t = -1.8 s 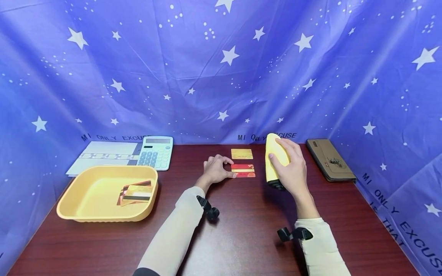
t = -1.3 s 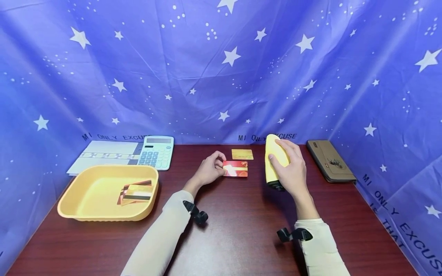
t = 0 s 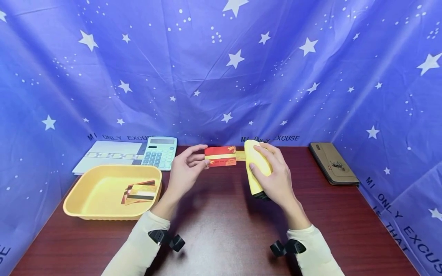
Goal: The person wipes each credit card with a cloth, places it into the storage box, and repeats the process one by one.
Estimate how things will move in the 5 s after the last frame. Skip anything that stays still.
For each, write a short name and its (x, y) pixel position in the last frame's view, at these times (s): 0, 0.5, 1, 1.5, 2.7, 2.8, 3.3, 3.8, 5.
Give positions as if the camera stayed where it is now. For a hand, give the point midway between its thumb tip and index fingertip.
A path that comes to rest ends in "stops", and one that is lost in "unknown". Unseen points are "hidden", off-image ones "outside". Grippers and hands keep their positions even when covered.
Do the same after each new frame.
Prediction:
folded yellow cloth: (258, 168) (246, 173) (240, 176) (234, 182) (251, 172) stops
left hand: (211, 155) (213, 157) (218, 160) (222, 163) (215, 159) (213, 157) (211, 158) stops
right hand: (256, 157) (244, 163) (237, 168) (230, 173) (249, 161) stops

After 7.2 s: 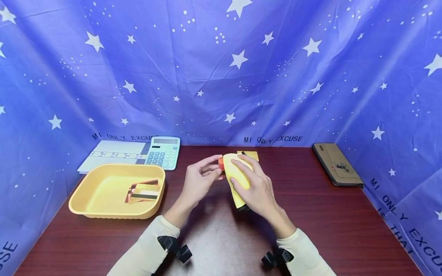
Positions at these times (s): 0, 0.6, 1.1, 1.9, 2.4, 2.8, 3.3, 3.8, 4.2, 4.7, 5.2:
red credit card: (222, 164) (229, 164) (225, 159) (223, 156) (222, 158) (221, 157) (197, 155) (143, 161) (145, 166) (140, 174) (143, 185)
folded yellow cloth: (238, 181) (252, 173) stops
left hand: (224, 164) (219, 162) (217, 162) (215, 158) (214, 158) (212, 157) (187, 152) (145, 164) (134, 169) (126, 171) (131, 180)
right hand: (235, 171) (250, 162) (253, 161) stops

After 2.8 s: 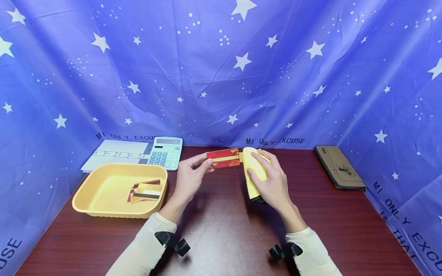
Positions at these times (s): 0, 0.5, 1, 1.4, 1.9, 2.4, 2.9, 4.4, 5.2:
red credit card: (223, 158) (200, 155) (146, 160) (148, 166) (143, 173) (145, 185) (147, 188) stops
folded yellow cloth: (255, 173) (257, 172) (256, 173) (256, 172) (257, 173) (257, 173) (258, 173) (294, 163) (292, 164)
left hand: (214, 158) (190, 152) (148, 163) (137, 169) (129, 171) (134, 179) (135, 181) (239, 157) (245, 158)
right hand: (253, 163) (256, 162) (255, 163) (255, 163) (256, 163) (256, 163) (257, 163) (297, 151) (295, 152)

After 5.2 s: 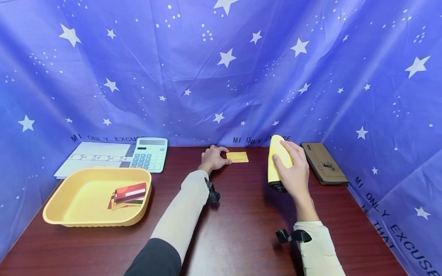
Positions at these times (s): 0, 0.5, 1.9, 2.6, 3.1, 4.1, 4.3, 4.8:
yellow credit card: (238, 157) (235, 157) (201, 162) (208, 167) (209, 169) (205, 173) (209, 172) (209, 168)
folded yellow cloth: (279, 163) (278, 162) (257, 166) (235, 178) (230, 180) (225, 183) (230, 178) (244, 172)
left hand: (233, 157) (230, 158) (195, 157) (201, 162) (207, 164) (208, 166) (206, 165) (200, 160)
right hand: (281, 150) (281, 150) (256, 155) (232, 167) (226, 171) (222, 173) (227, 168) (243, 160)

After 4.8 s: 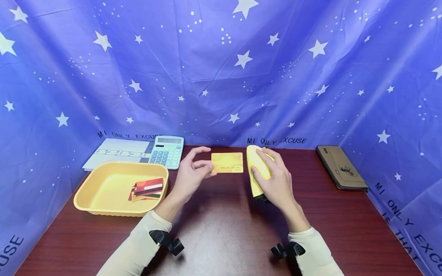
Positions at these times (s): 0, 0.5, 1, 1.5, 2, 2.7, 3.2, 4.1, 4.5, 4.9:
yellow credit card: (227, 163) (225, 162) (223, 157) (217, 153) (217, 153) (224, 160) (227, 162) (222, 165) (222, 165) (231, 167)
folded yellow cloth: (258, 172) (261, 170) (261, 171) (260, 171) (260, 172) (258, 173) (252, 175) (239, 184) (238, 185) (248, 177)
left hand: (216, 159) (214, 161) (212, 160) (208, 156) (209, 156) (214, 157) (217, 159) (226, 166) stops
right hand: (258, 160) (261, 160) (260, 160) (260, 160) (259, 161) (256, 162) (251, 164) (236, 174) (234, 175) (246, 166)

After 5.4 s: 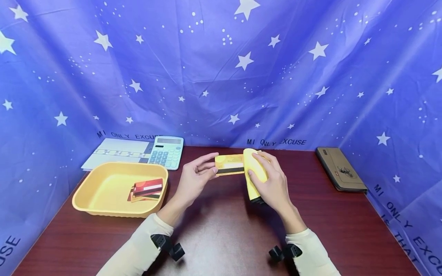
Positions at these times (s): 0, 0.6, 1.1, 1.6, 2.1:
yellow credit card: (231, 165) (225, 162) (175, 161) (142, 174) (145, 182)
left hand: (221, 162) (213, 158) (163, 156) (131, 169) (135, 176)

